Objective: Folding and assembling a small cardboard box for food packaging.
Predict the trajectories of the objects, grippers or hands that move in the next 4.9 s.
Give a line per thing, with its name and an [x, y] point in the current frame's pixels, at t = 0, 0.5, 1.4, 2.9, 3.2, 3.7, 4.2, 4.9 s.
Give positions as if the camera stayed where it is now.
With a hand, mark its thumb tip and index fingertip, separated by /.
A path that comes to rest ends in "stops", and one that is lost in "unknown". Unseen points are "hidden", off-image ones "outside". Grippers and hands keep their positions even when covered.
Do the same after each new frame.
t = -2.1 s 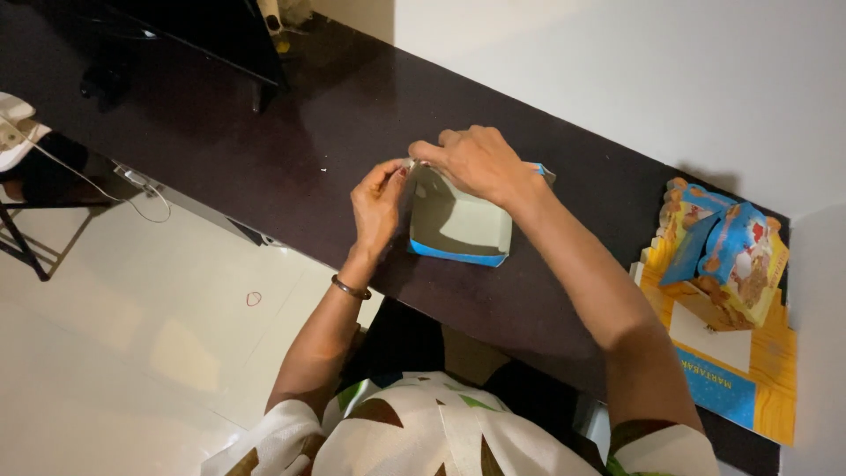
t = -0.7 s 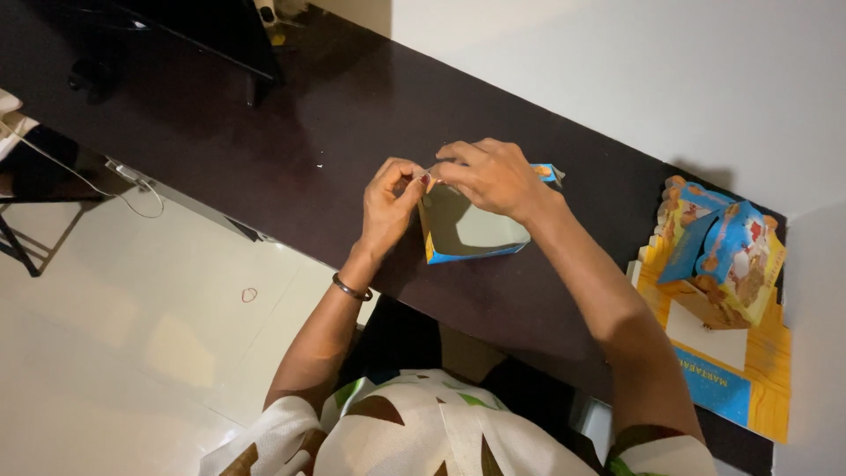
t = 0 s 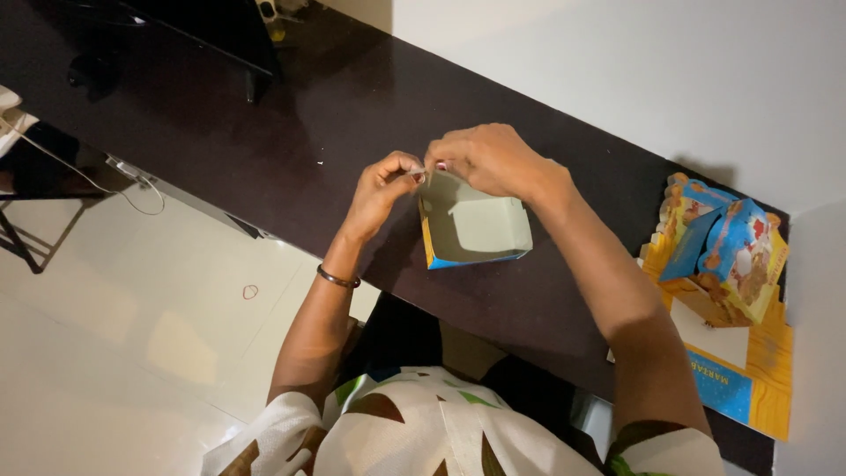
blue and yellow cardboard food box: [478, 216] [485, 216] [490, 219] [487, 214] [488, 216] [488, 216] [491, 223] [493, 227]
left hand: [420, 184]/[420, 179] [433, 197]/[427, 192] [437, 214]/[434, 208] [444, 221]/[444, 213] [444, 220]/[443, 211] [447, 221]/[446, 215] stops
right hand: [438, 166]/[436, 171] [440, 201]/[443, 187] [448, 223]/[447, 224] [461, 219]/[457, 222] stops

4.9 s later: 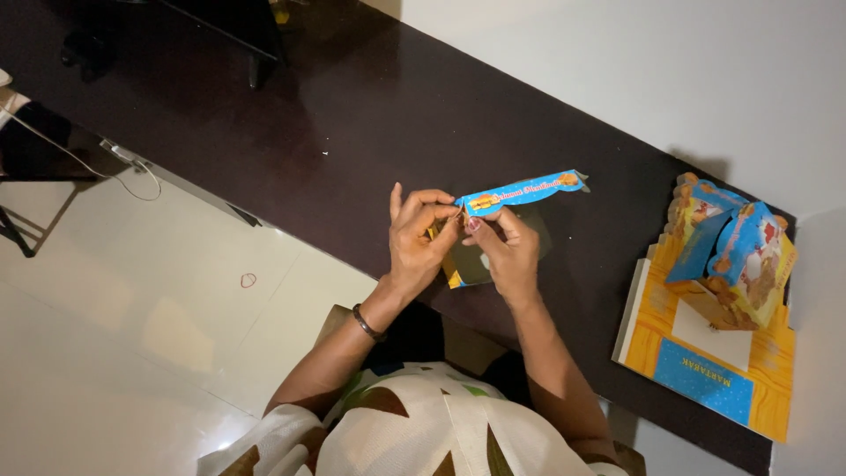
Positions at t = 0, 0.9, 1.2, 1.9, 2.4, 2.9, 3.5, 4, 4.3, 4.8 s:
blue and yellow cardboard food box: [505, 222] [511, 233] [511, 232] [513, 231] [514, 232] [508, 229] [507, 246] [515, 242] [518, 223] [524, 222]
left hand: [459, 220]/[456, 214] [463, 230]/[463, 212] [463, 227]/[462, 210] [465, 228]/[465, 209] [466, 227]/[463, 211] [462, 213]/[459, 199] [445, 194]/[449, 188] [450, 205]/[452, 193] [464, 209]/[465, 200] [472, 208]/[469, 201]
right hand: [472, 220]/[468, 220] [476, 219]/[476, 218] [478, 219]/[479, 219] [481, 218]/[480, 218] [482, 222]/[482, 218] [510, 211]/[494, 199] [474, 171]/[475, 174] [478, 174]/[472, 177] [503, 182]/[485, 174] [477, 215]/[483, 206]

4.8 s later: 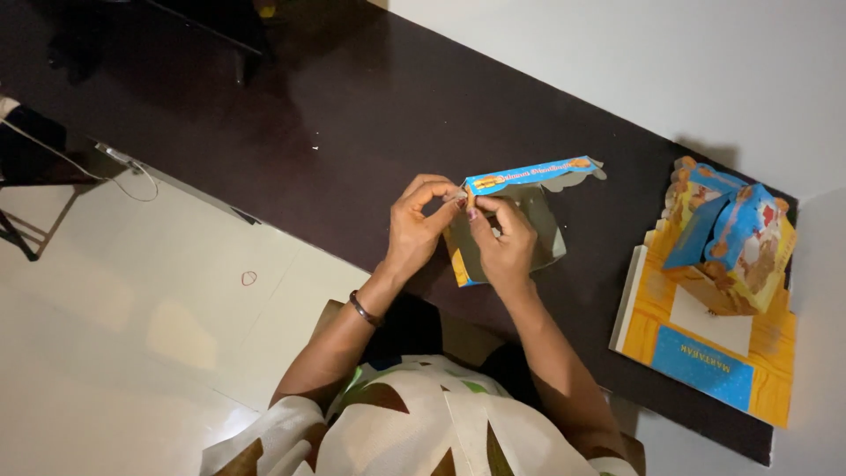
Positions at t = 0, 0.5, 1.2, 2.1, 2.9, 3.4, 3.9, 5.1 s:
left hand: [463, 201]/[460, 194] [465, 206]/[462, 199] [465, 202]/[461, 197] [466, 210]/[468, 202] [467, 214]/[463, 198] [470, 212]/[473, 202] [464, 211]/[467, 202] [473, 220]/[465, 205]
right hand: [469, 208]/[474, 199] [476, 207]/[475, 207] [478, 206]/[475, 205] [474, 211]/[478, 208] [481, 211]/[482, 206] [482, 213]/[483, 207] [483, 217]/[482, 214] [511, 251]/[496, 235]

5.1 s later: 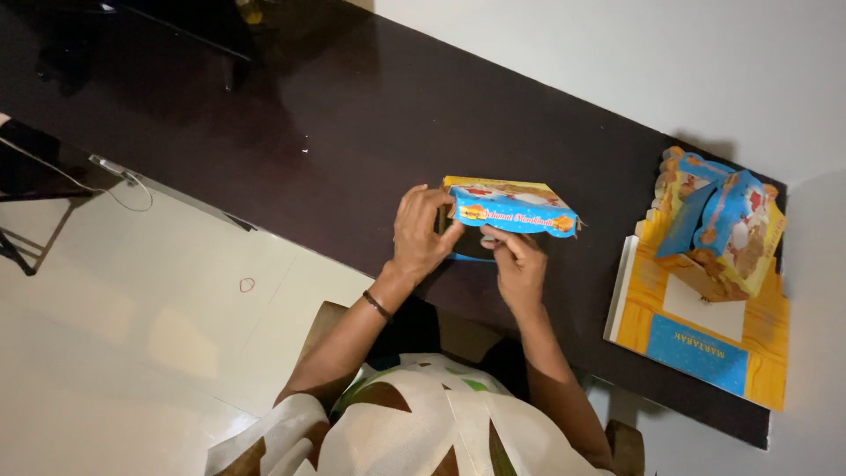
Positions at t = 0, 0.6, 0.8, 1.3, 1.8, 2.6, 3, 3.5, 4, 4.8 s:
blue and yellow cardboard food box: [506, 216] [493, 224] [493, 222] [490, 217] [482, 211] [477, 193] [475, 197] [477, 191] [474, 194] [472, 202]
left hand: [461, 214]/[452, 199] [440, 178]/[448, 162] [438, 172]/[447, 156] [443, 181]/[443, 151] [543, 244]/[530, 233] [527, 232]/[528, 229] [522, 235]/[532, 231] [511, 237]/[521, 231] [507, 245]/[519, 232] [507, 256]/[517, 243]
right hand: [500, 244]/[484, 228] [560, 252]/[571, 239] [571, 235]/[591, 223] [570, 219]/[568, 217] [561, 227]/[559, 222] [537, 229]/[546, 230] [537, 228]/[543, 229] [527, 227]/[535, 230] [524, 234]/[533, 234] [522, 243]/[531, 245]

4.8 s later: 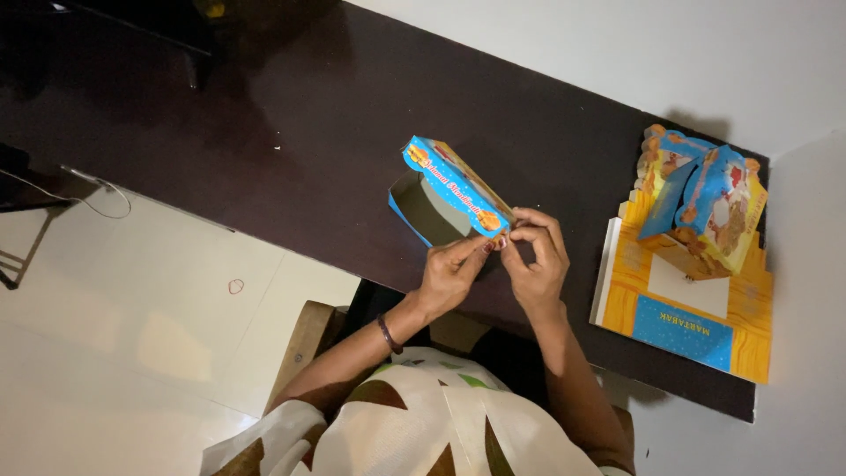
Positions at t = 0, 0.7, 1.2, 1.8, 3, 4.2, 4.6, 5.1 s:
left hand: [488, 247]/[497, 234] [495, 247]/[497, 233] [490, 249]/[488, 239] [482, 245]/[481, 242] [476, 244]/[476, 244] [472, 245]/[473, 239] [470, 246]/[471, 242] [479, 244]/[480, 241]
right hand: [502, 233]/[511, 236] [497, 234]/[507, 234] [496, 236]/[504, 235] [497, 231]/[502, 234] [490, 239]/[489, 236] stops

